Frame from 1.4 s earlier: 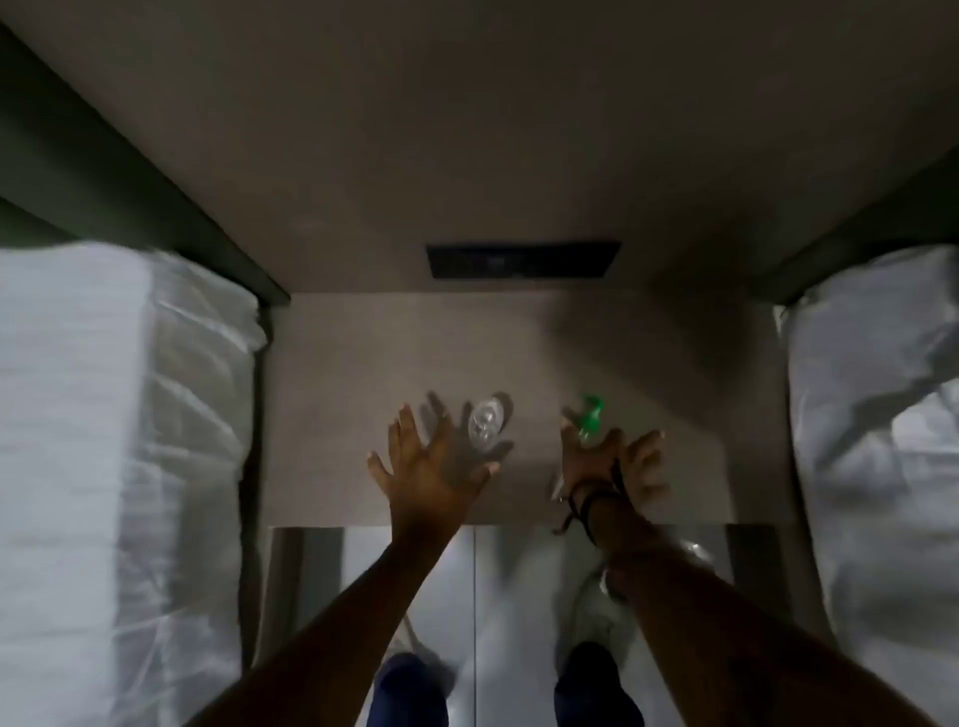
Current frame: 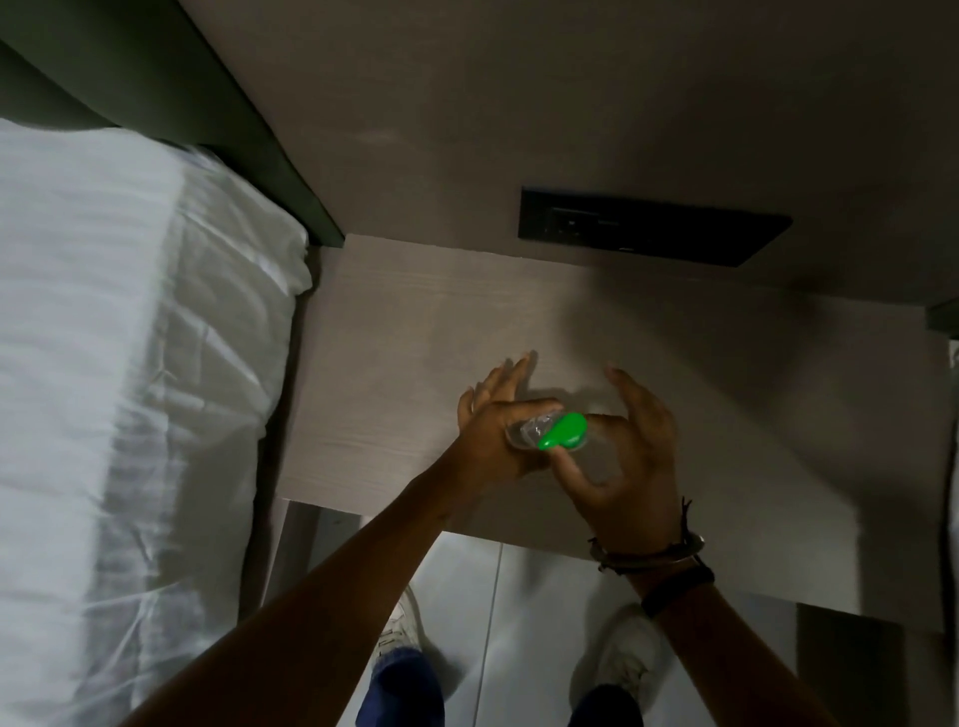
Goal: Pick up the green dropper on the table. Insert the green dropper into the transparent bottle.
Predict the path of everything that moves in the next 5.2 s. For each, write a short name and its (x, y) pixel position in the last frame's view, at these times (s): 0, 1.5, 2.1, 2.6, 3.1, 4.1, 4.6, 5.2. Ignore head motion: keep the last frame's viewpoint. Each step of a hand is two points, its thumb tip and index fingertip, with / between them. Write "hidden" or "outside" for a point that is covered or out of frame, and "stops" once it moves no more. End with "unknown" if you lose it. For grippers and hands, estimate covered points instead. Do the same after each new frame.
green dropper pump cap: (565, 432) (567, 418) (571, 425) (571, 434) (563, 424) (577, 420) (583, 430) (585, 425)
left hand: (557, 455)/(561, 402) (555, 458)/(558, 404) (563, 455)/(564, 399) (566, 441)/(564, 400) (562, 445)/(566, 397) (556, 449)/(564, 399) (585, 447)/(576, 423) (575, 458)/(579, 407)
right hand: (551, 443)/(571, 420) (539, 447)/(559, 408) (543, 442)/(557, 397) (537, 441)/(569, 404) (534, 444)/(562, 393) (570, 413)/(592, 424) (566, 418)/(601, 441) (561, 420)/(604, 454)

